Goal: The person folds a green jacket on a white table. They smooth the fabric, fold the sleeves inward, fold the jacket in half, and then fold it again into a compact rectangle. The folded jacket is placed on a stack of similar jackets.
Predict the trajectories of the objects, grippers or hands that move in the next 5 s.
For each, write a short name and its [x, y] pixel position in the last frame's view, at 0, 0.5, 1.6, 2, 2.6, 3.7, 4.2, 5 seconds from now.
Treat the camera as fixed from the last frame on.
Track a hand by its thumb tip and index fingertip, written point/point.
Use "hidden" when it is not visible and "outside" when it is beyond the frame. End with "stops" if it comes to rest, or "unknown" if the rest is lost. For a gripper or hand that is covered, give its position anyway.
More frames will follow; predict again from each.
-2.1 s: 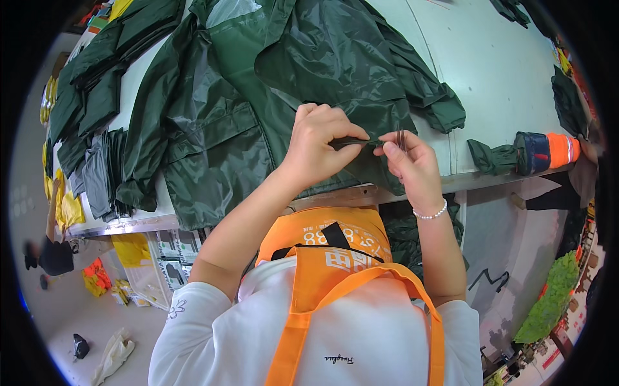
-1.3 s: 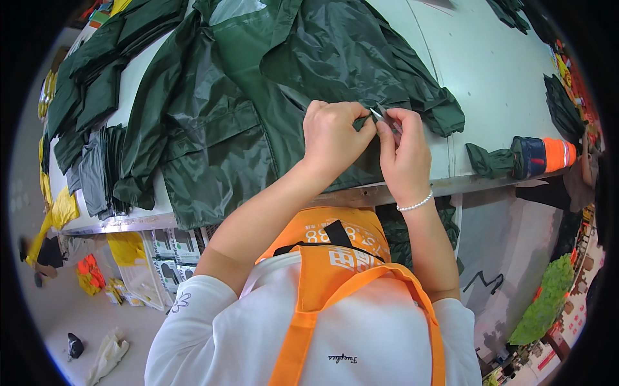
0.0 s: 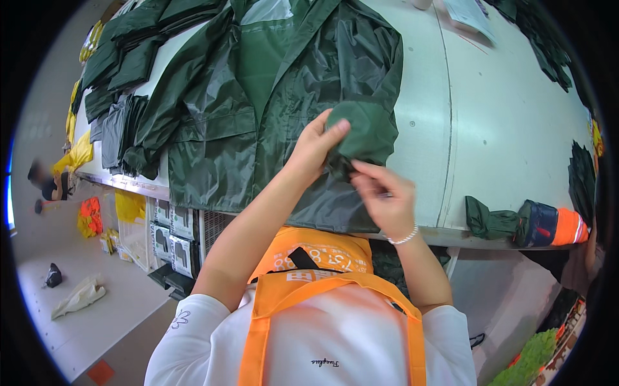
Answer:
small thread snips: hidden [418, 146] [451, 172] [431, 203] [405, 207] [398, 213] [394, 195] [390, 189]
left hand: [346, 120]/[352, 112] [366, 192]/[369, 100] [393, 164]/[382, 150] [334, 114]/[332, 117] [382, 161]/[389, 119] [372, 182]/[364, 180] [369, 188]/[366, 183] [371, 179]/[368, 176]
right hand: [356, 182]/[359, 160] [400, 181]/[398, 144] [423, 154]/[422, 155] [418, 180]/[427, 185] [402, 175]/[415, 180] [400, 203]/[411, 188] [391, 183]/[399, 179] [397, 189]/[402, 183]

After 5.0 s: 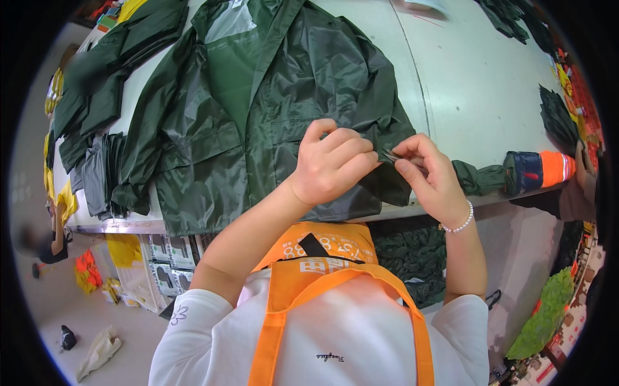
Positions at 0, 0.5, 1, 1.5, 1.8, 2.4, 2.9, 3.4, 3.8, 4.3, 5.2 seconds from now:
dark green rain jacket: [256, 111] [255, 128] [255, 128] [258, 115] [230, 128] [250, 138] [258, 140] [260, 135] [255, 136] [252, 133] [256, 128]
small thread snips: [399, 159] [455, 104] [478, 127] stops
left hand: [371, 160]/[369, 156] [322, 210]/[318, 197] [223, 224]/[230, 227] [253, 202]/[260, 204] [156, 184]/[164, 198] [247, 208]/[251, 217] [273, 204]/[276, 207] [268, 207]/[272, 210] [254, 204]/[262, 201] [250, 206]/[260, 202] [272, 222]/[271, 209]
right hand: [396, 163]/[398, 157] [453, 106]/[457, 105] [412, 82]/[409, 77] [262, 199]/[265, 189] [368, 142]/[371, 144] [271, 212]/[267, 210] [274, 218]/[279, 210] [278, 221]/[279, 224] [268, 211]/[269, 212] [263, 212]/[264, 214] [269, 214]/[272, 216]

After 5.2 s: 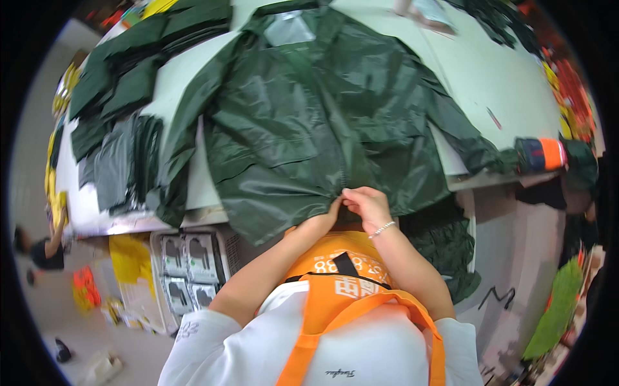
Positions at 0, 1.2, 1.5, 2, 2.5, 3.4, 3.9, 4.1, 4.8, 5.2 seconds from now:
dark green rain jacket: [327, 114] [310, 105] [283, 95] [283, 95] [283, 95] [283, 95] [283, 95] [283, 95] [325, 123] [326, 124]
folded dark green garment: [87, 170] [87, 170] [87, 170] [100, 162] [95, 189] [123, 82] [131, 80] [131, 92] stops
left hand: [341, 206]/[337, 195] [246, 220]/[262, 222] [94, 198]/[101, 198] [93, 165]/[103, 166] [90, 195]/[94, 192] [119, 81]/[123, 79] [124, 82]/[132, 83] [127, 87]/[126, 90] [286, 198]/[279, 175] [326, 217]/[332, 223]
right hand: [349, 191]/[351, 194] [365, 189]/[363, 185] [301, 146]/[299, 140] [169, 142]/[185, 130] [151, 153]/[167, 130] [161, 150]/[172, 140] [188, 162]/[194, 155] [301, 162]/[307, 157] [348, 153]/[355, 137] [340, 189]/[337, 180]

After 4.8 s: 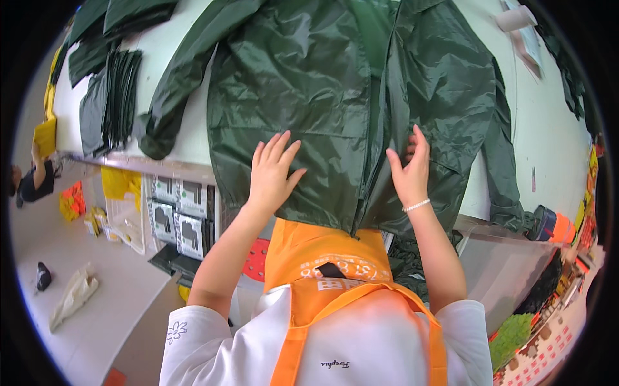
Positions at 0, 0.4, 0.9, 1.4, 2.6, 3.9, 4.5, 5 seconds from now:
dark green rain jacket: [372, 101] [373, 102] [368, 104] [369, 101] [372, 114] [348, 80] [345, 53] [341, 49]
left hand: [303, 180]/[301, 151] [340, 212]/[343, 216] [349, 218]/[351, 187] [343, 181]/[345, 179] [346, 215]/[347, 219] outside outside outside
right hand: [389, 154]/[403, 139] [365, 189]/[366, 178] [365, 185]/[366, 180] [351, 185]/[356, 183] [376, 127]/[377, 124] outside outside outside

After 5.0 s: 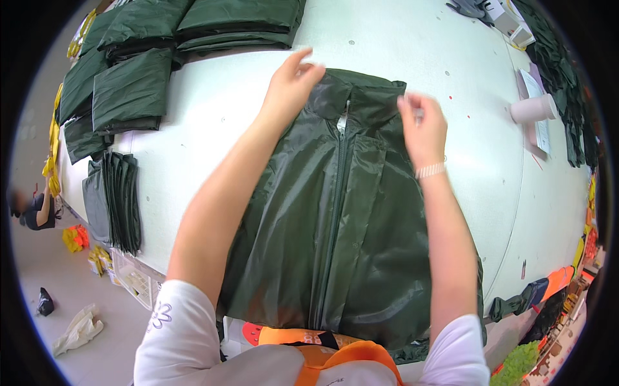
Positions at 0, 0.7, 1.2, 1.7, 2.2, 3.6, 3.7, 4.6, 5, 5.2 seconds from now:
dark green rain jacket: [339, 212] [334, 215] [328, 213] [323, 214] [316, 231] [340, 206] [338, 203] [321, 215] stops
left hand: [324, 70]/[313, 62] [334, 135]/[318, 142] [329, 121]/[325, 136] [311, 235]/[289, 239] [299, 235]/[295, 249] [273, 187]/[255, 171] [313, 235]/[292, 230] [314, 240]/[313, 249] [279, 309]/[280, 308] [289, 325]/[288, 326]
right hand: [400, 104]/[408, 99] [351, 144]/[353, 138] [329, 142]/[337, 140] [325, 231]/[337, 231] [320, 247]/[321, 242] [401, 209]/[426, 193] [360, 247]/[379, 232] [311, 259]/[322, 253] [316, 243]/[324, 241] [317, 250]/[327, 241]

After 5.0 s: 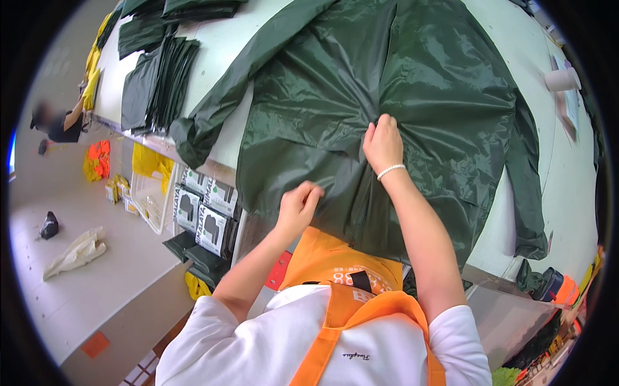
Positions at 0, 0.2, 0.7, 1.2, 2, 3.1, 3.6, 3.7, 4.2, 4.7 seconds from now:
dark green rain jacket: [377, 101] [379, 103] [373, 131] [379, 127] [388, 104] [435, 104] [437, 102] [432, 102] stops
small thread snips: [550, 240] [550, 240] [550, 240] [550, 240] [550, 240] [542, 239] [515, 219] [512, 213] [499, 198] [499, 196]
left hand: [319, 192]/[319, 195] [321, 226]/[318, 232] [334, 231]/[340, 232] [344, 240]/[346, 244] [402, 248]/[383, 255] [488, 185]/[487, 180] [487, 188]/[476, 183] [486, 183]/[477, 180] stops
right hand: [371, 125]/[380, 125] [373, 130]/[382, 126] [365, 252]/[367, 246] [351, 249]/[351, 243] [484, 182]/[486, 181] [540, 241]/[543, 240] [509, 220]/[515, 215] [504, 217]/[510, 211] [493, 203]/[499, 197] [494, 202]/[498, 197]

